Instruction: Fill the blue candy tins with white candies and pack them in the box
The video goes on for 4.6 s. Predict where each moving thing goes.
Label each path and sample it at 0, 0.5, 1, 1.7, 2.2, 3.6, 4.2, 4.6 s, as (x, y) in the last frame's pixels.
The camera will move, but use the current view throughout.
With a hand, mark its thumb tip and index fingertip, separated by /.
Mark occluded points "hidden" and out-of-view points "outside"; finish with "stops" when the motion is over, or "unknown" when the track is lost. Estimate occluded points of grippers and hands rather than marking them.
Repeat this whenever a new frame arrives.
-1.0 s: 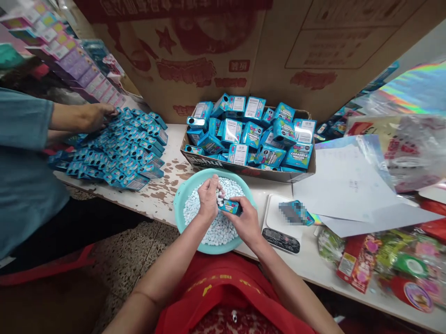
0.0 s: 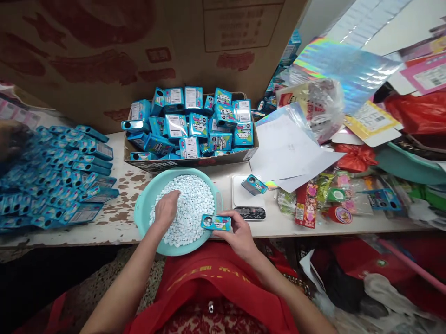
blue candy tin: (254, 185) (259, 187) (114, 191) stops
blue candy tin: (216, 223) (267, 216) (253, 190) (252, 190) (251, 189) (205, 204) (249, 191) (250, 191)
left hand: (177, 198)/(181, 194) (250, 184)/(260, 179) (124, 192)/(108, 188) (122, 196)/(107, 194) (197, 201)/(196, 204) (178, 171)/(185, 186) (189, 199)/(188, 201) (193, 201)/(191, 198)
right hand: (213, 231)/(220, 217) (263, 219)/(271, 212) (259, 197)/(269, 190) (266, 202)/(270, 198) (245, 189)/(255, 184) (201, 207)/(203, 198) (244, 192)/(250, 185) (261, 193)/(267, 184)

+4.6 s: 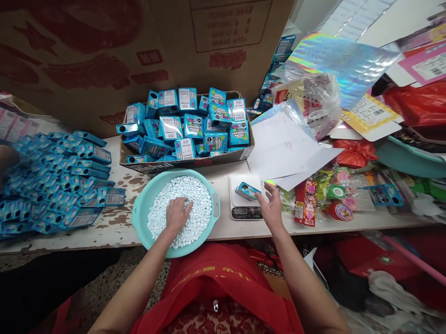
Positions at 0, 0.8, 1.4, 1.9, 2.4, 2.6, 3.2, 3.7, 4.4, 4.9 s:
blue candy tin: (247, 191) (249, 191) (230, 191) (196, 202) (198, 198) (195, 194) (119, 184) stops
blue candy tin: (185, 149) (185, 149) (185, 149) (185, 149) (185, 149) (185, 149) (182, 149) (196, 179) (184, 204) (188, 210)
left hand: (190, 203)/(189, 200) (190, 204)/(189, 201) (177, 194)/(185, 193) (173, 198)/(175, 195) (180, 195)/(185, 193) (173, 203)/(174, 186) (123, 188)/(112, 184) (181, 194)/(179, 190) (177, 192)/(176, 197) (159, 186)/(162, 190)

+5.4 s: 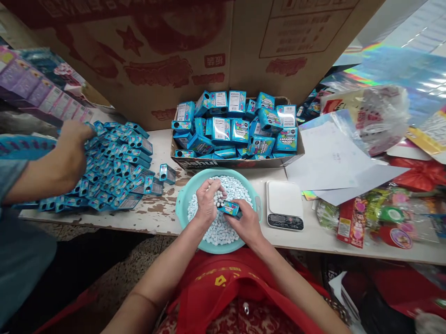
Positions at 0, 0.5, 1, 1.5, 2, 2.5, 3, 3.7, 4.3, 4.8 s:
blue candy tin: (229, 208) (230, 207) (233, 206) (249, 208) (234, 205) (230, 206) (233, 207) (232, 203) (250, 202) (293, 193)
left hand: (220, 179)/(218, 187) (223, 180)/(221, 182) (224, 182)/(224, 184) (236, 198)/(235, 194) (217, 186)/(215, 190) (216, 181)/(215, 183) (221, 176)/(219, 182) (222, 175)/(222, 184) (221, 181)/(218, 180) (259, 146)/(256, 142)
right hand: (228, 212)/(229, 203) (228, 212)/(229, 203) (231, 212)/(233, 203) (243, 211)/(249, 201) (232, 211)/(236, 203) (228, 211)/(231, 203) (229, 209)/(232, 202) (231, 207)/(234, 199) (252, 205)/(257, 195) (294, 193)/(302, 190)

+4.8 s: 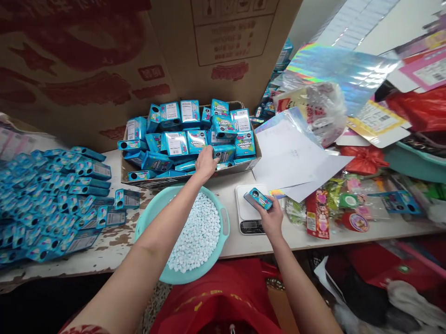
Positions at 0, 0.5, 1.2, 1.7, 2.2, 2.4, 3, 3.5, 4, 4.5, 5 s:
blue candy tin: (223, 154) (206, 215) (207, 227) (189, 235) (189, 235) (191, 235) (192, 236) (195, 238) (204, 233) (193, 235) (188, 233)
left hand: (218, 157)/(215, 154) (188, 208)/(187, 209) (183, 214)/(181, 216) (161, 212)/(161, 212) (164, 207)/(167, 215) (165, 206)/(168, 209) (169, 209)/(177, 216) (164, 208)/(176, 215) (202, 216)/(200, 216) (166, 215)/(169, 218) (163, 207)/(166, 210)
right hand: (257, 202)/(265, 197) (209, 223)/(209, 207) (203, 234)/(210, 223) (186, 238)/(187, 228) (187, 239)/(187, 228) (190, 238)/(189, 228) (192, 241)/(192, 230) (197, 243)/(198, 232) (204, 238)/(208, 226) (191, 238)/(192, 229) (186, 238)/(187, 228)

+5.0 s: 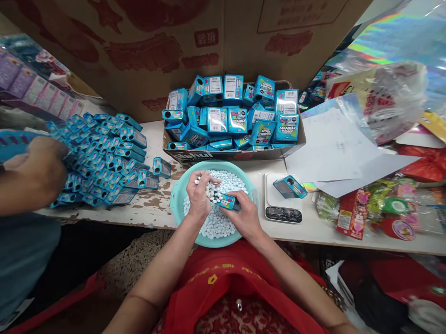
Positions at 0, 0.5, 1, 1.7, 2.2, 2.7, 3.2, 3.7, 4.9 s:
blue candy tin: (226, 201) (225, 200) (226, 201) (277, 223) (312, 224) (305, 224) (289, 232) (295, 232) (297, 231)
left hand: (209, 172)/(208, 177) (212, 173)/(214, 182) (205, 166)/(211, 182) (255, 190)/(253, 189) (291, 176)/(294, 180) (277, 171)/(281, 172) (232, 202)/(229, 200) (256, 186)/(254, 188) (259, 173)/(256, 174)
right hand: (223, 207)/(224, 197) (222, 206)/(225, 197) (224, 205)/(226, 196) (268, 229)/(274, 219) (302, 228)/(307, 223) (297, 228)/(303, 223) (280, 236)/(285, 229) (286, 235)/(291, 229) (288, 235)/(294, 230)

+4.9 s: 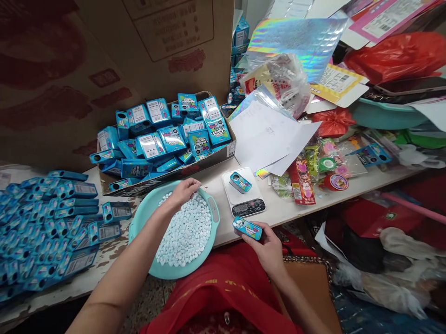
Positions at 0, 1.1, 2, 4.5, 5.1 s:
blue candy tin: (240, 182) (199, 188) (189, 224) (89, 258) (89, 258)
blue candy tin: (247, 228) (244, 185) (237, 188) stops
blue candy tin: (200, 145) (200, 145) (200, 145) (174, 221) (176, 243)
left hand: (202, 184)/(202, 186) (193, 194)/(193, 193) (167, 207)/(182, 214) unknown
right hand: (244, 234)/(250, 226) (241, 187)/(251, 180) (193, 230)/(195, 218) (177, 229)/(184, 219) (174, 254)/(178, 232)

